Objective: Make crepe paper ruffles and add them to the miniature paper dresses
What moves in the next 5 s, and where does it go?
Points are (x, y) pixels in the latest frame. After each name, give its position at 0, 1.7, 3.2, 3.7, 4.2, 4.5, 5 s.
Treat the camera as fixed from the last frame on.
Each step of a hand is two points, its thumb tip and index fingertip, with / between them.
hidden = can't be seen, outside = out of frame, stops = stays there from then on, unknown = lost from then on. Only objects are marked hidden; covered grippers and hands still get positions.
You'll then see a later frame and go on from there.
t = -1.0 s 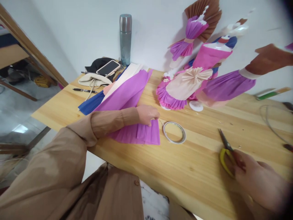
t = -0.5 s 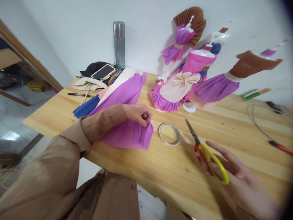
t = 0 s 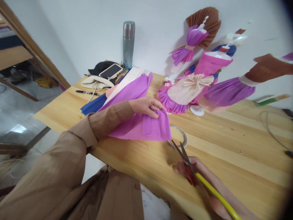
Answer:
yellow and red handled scissors: (195, 173) (209, 162) (193, 157) (189, 154) (195, 153) (199, 153) (205, 151)
large purple crepe paper sheet: (133, 109) (131, 110) (135, 115) stops
left hand: (157, 119)/(163, 114) (158, 128)/(151, 127) unknown
right hand: (210, 200)/(179, 168) (207, 170)/(181, 146) (177, 152)/(180, 147) (172, 152)/(174, 142) unknown

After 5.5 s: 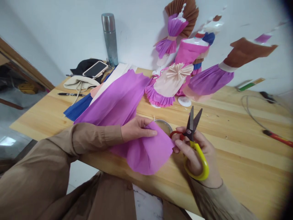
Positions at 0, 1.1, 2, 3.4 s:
yellow and red handled scissors: (191, 141) (188, 146) hidden (185, 154)
left hand: (164, 136)/(159, 136) (151, 122)/(152, 104) (149, 136)/(159, 128) (153, 141)/(159, 127)
right hand: (174, 138)/(175, 131) (181, 152)/(173, 140) unknown

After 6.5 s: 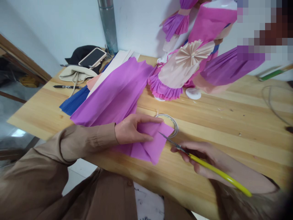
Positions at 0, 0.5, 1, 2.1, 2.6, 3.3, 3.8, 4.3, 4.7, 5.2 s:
yellow and red handled scissors: hidden (191, 156) (189, 157) (187, 157) (188, 157) (186, 157) (184, 155) (184, 157) (182, 157) (179, 156)
left hand: (155, 141)/(165, 122) (153, 140)/(166, 123) (152, 142)/(165, 125) (154, 141)/(165, 124) (156, 142)/(165, 124) (155, 145)/(167, 126) (154, 144)/(167, 127) (156, 148)/(167, 128) (156, 150)/(170, 129) (157, 151)/(169, 129)

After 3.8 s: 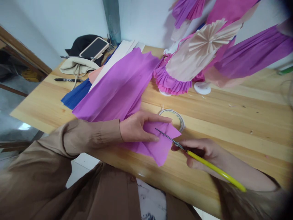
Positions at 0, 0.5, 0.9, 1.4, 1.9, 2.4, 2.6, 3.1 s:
yellow and red handled scissors: (190, 153) (191, 155) (189, 154) (186, 153) (188, 154) (187, 154) (185, 154) (183, 154)
left hand: (159, 140)/(174, 123) (161, 145)/(174, 124) (161, 147)/(177, 126) (162, 147)/(176, 126) (162, 150)/(176, 124) stops
right hand: (185, 164)/(170, 150) (187, 170)/(176, 157) (187, 171)/(174, 158) (183, 167)/(174, 160) (192, 166)/(180, 161) (185, 166)/(184, 162) (185, 167)/(183, 161) (183, 170)/(173, 160)

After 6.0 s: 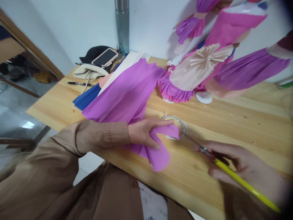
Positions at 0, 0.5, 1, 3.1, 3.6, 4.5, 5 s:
yellow and red handled scissors: (217, 161) (231, 163) (193, 159) hidden (224, 125) stops
large purple crepe paper sheet: (128, 106) (128, 106) (127, 108) (120, 88) (124, 94) stops
small purple crepe paper strip: (168, 130) (170, 126) (176, 134) hidden (179, 121) (233, 155) (202, 150)
thin white tape roll: (174, 127) (174, 127) (174, 127) (174, 127) (174, 127) (177, 126) (191, 135)
left hand: (159, 150)/(175, 121) (162, 143)/(176, 119) (162, 152)/(190, 134) (142, 92)/(146, 81) (186, 134)/(197, 112) (167, 120)/(166, 124) (183, 138)/(182, 137)
right hand: (202, 169)/(194, 156) (221, 170)/(201, 152) (181, 168)/(169, 150) unknown

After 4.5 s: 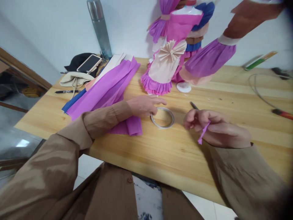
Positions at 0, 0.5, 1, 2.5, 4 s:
small purple crepe paper strip: (204, 132) (181, 134) (200, 134) (169, 114) (168, 116)
thin white tape roll: (163, 117) (172, 123) (177, 117) (150, 108) (151, 107)
left hand: (153, 114)/(153, 117) (165, 126)/(164, 126) (169, 117)/(165, 115) (152, 105)/(151, 114) (153, 114)/(151, 117)
right hand: (207, 126)/(207, 128) (182, 132)/(186, 134) (201, 129)/(202, 127) (167, 116)/(171, 115) (159, 112)/(171, 122)

